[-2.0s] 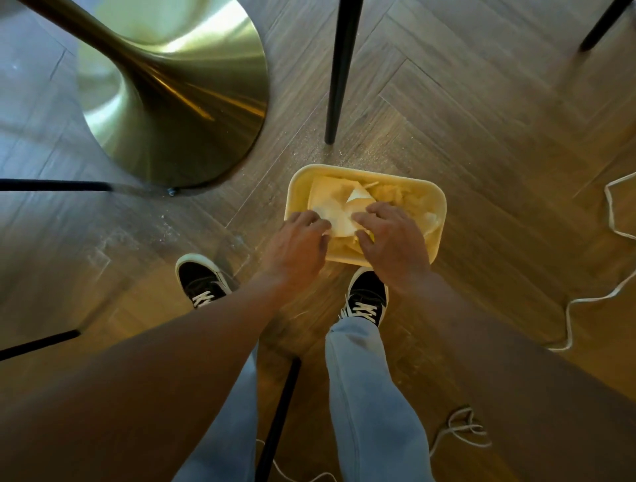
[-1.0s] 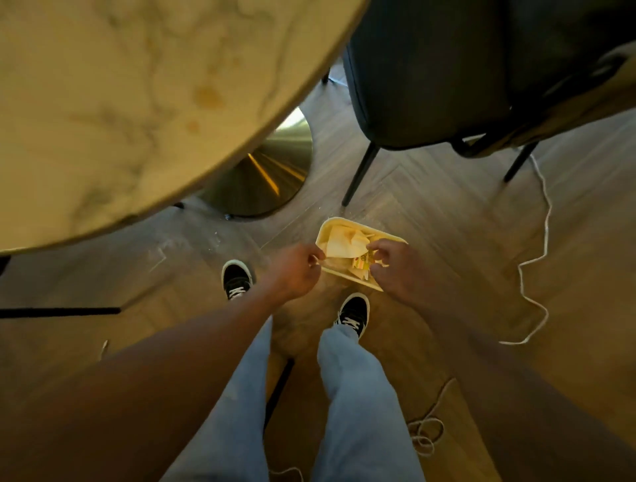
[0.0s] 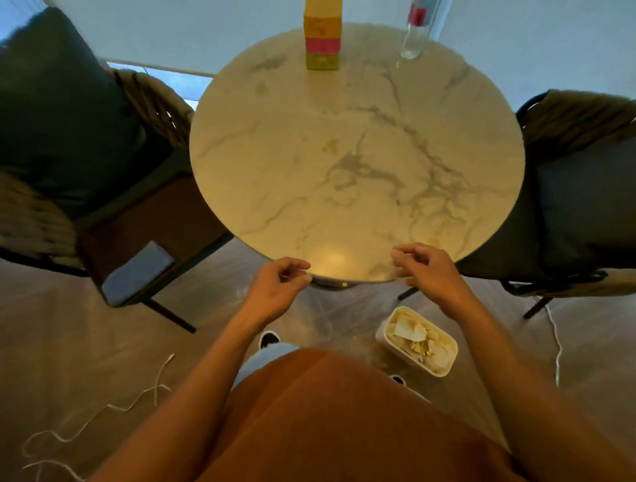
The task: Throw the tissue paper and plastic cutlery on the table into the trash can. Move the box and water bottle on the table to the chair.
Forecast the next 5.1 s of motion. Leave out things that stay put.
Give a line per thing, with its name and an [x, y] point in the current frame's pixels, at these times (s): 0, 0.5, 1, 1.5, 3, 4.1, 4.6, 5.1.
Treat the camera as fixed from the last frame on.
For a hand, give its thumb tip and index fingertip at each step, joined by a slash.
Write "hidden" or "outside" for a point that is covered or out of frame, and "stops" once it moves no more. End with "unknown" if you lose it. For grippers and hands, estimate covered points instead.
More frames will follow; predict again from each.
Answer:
yellow box with colored drawers: [322, 33] [322, 33] [322, 33] [322, 33] [84, 107] [86, 234] [73, 231] [72, 230]
left hand: [309, 274]/[311, 264] [220, 228]/[227, 220] [206, 197]/[211, 191] [265, 87]/[269, 83] [51, 109]/[62, 112] [73, 244]/[73, 245] [81, 256]/[59, 237] [82, 259]/[66, 243]
right hand: [393, 252]/[391, 251] [302, 211]/[301, 214] [287, 176]/[287, 181] [320, 68]/[319, 71] [86, 99]/[99, 99] [91, 231]/[96, 223] [97, 234]/[106, 217] [91, 247]/[94, 229]

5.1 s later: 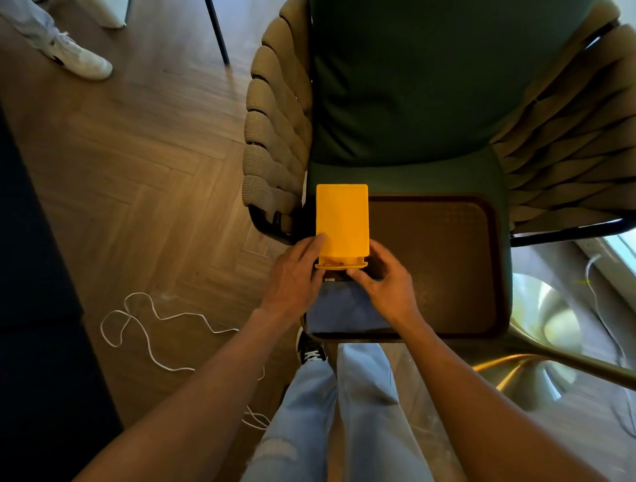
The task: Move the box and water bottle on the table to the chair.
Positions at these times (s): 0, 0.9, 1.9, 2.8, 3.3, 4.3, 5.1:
left hand: [324, 269]/[320, 232] [328, 275]/[315, 231] [316, 269]/[311, 257] [428, 434]/[425, 403] outside outside outside
right hand: [350, 271]/[363, 238] [347, 274]/[360, 241] [361, 268]/[362, 253] [528, 430]/[534, 385] outside outside outside

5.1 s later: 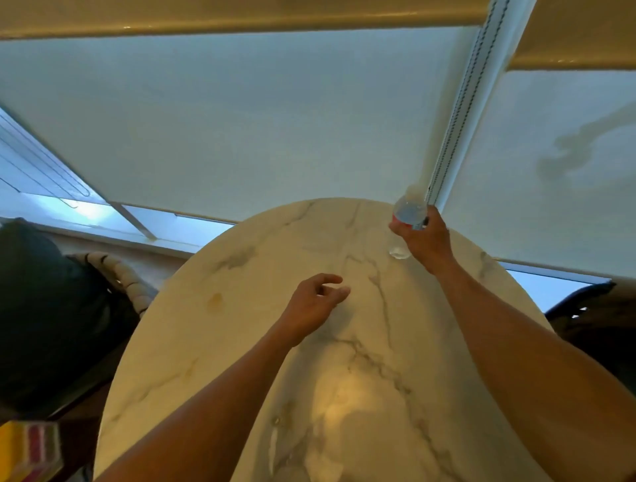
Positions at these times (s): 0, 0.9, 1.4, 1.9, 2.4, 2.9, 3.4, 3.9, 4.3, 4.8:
yellow box with colored drawers: [28, 450] [28, 450] [28, 450] [28, 450] [28, 450] [21, 456] [15, 457] [8, 460] stops
clear water bottle with red label: [407, 222] outside outside outside outside [27, 428] [32, 420] [40, 419] stops
left hand: [347, 285]/[343, 279] outside outside outside outside outside outside outside outside outside
right hand: [390, 222]/[410, 211] outside outside outside outside [9, 443]/[25, 410] [13, 437]/[29, 406] [44, 451]/[63, 411] outside/[96, 460] outside

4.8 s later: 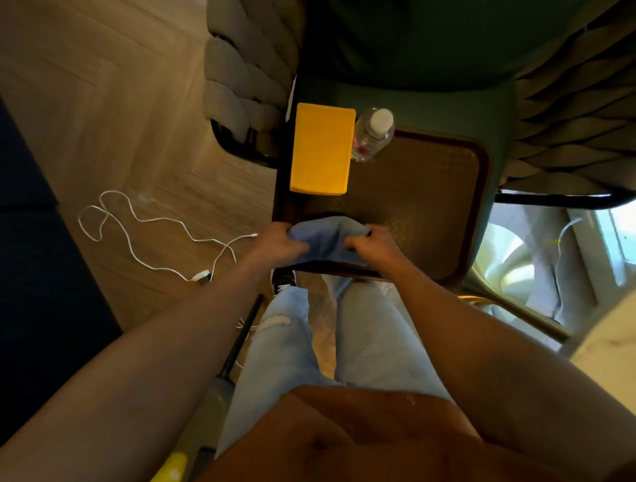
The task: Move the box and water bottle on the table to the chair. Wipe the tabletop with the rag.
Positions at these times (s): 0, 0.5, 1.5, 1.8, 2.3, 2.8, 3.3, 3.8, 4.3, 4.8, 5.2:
blue rag: [327, 240] [347, 300] outside outside outside outside outside outside outside outside outside
left hand: [308, 245]/[297, 236] [321, 300]/[317, 280] outside outside outside outside outside outside outside outside outside
right hand: [345, 240]/[351, 237] [376, 313]/[375, 305] outside outside outside outside outside outside outside outside outside

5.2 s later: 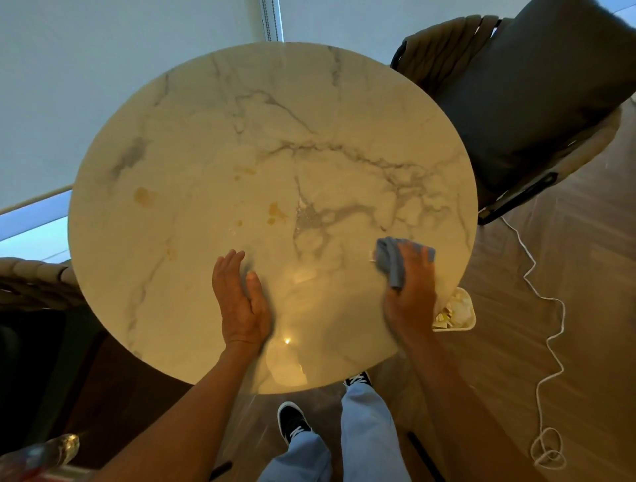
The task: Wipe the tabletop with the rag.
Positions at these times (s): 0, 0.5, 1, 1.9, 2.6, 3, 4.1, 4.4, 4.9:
blue rag: [397, 259] [274, 281] [299, 256] [297, 213] [357, 194] [416, 156] [406, 109] [299, 134] [209, 215]
left hand: [250, 273]/[243, 254] [233, 260]/[242, 244] [201, 192]/[234, 182] [207, 250]/[204, 235] [207, 247]/[201, 233] [216, 204]/[211, 194] [194, 204]/[195, 195] [192, 205]/[191, 194] [178, 205]/[180, 196]
right hand: [397, 276]/[398, 245] [277, 293]/[281, 260] [305, 272]/[305, 232] [299, 232]/[293, 201] [349, 199]/[367, 174] [410, 167]/[421, 142] [401, 118]/[412, 96] [304, 147]/[294, 124] [213, 224]/[202, 201]

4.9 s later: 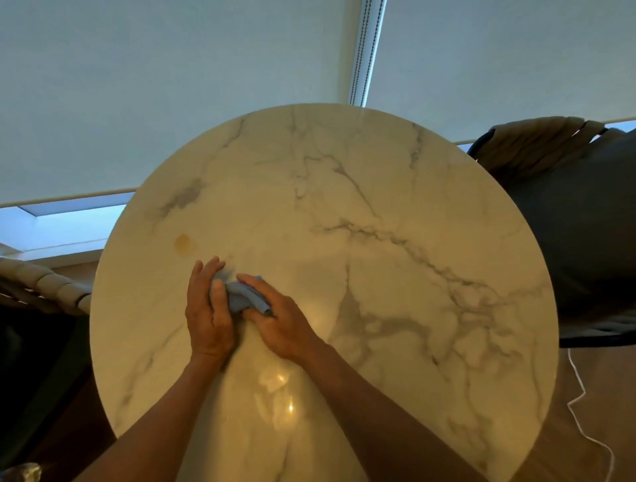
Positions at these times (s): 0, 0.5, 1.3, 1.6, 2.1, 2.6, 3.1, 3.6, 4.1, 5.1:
blue rag: [244, 294] [450, 179] [237, 261] [229, 294] [234, 335] [284, 342] [232, 336] [201, 323] [350, 262] [260, 276]
left hand: [215, 280]/[220, 263] [200, 257]/[200, 244] [202, 256]/[200, 243] [191, 243]/[215, 230] [165, 273]/[202, 261] [255, 309]/[264, 300] [247, 320]/[241, 335] [193, 316]/[189, 325] [306, 276]/[306, 271] [184, 335]/[174, 307]
right hand: [245, 307]/[241, 276] [442, 194]/[463, 171] [248, 286]/[228, 251] [231, 310]/[225, 268] [226, 354]/[231, 301] [288, 333]/[270, 314] [232, 356]/[239, 303] [229, 342]/[231, 301] [353, 258]/[363, 248] [263, 302]/[255, 276]

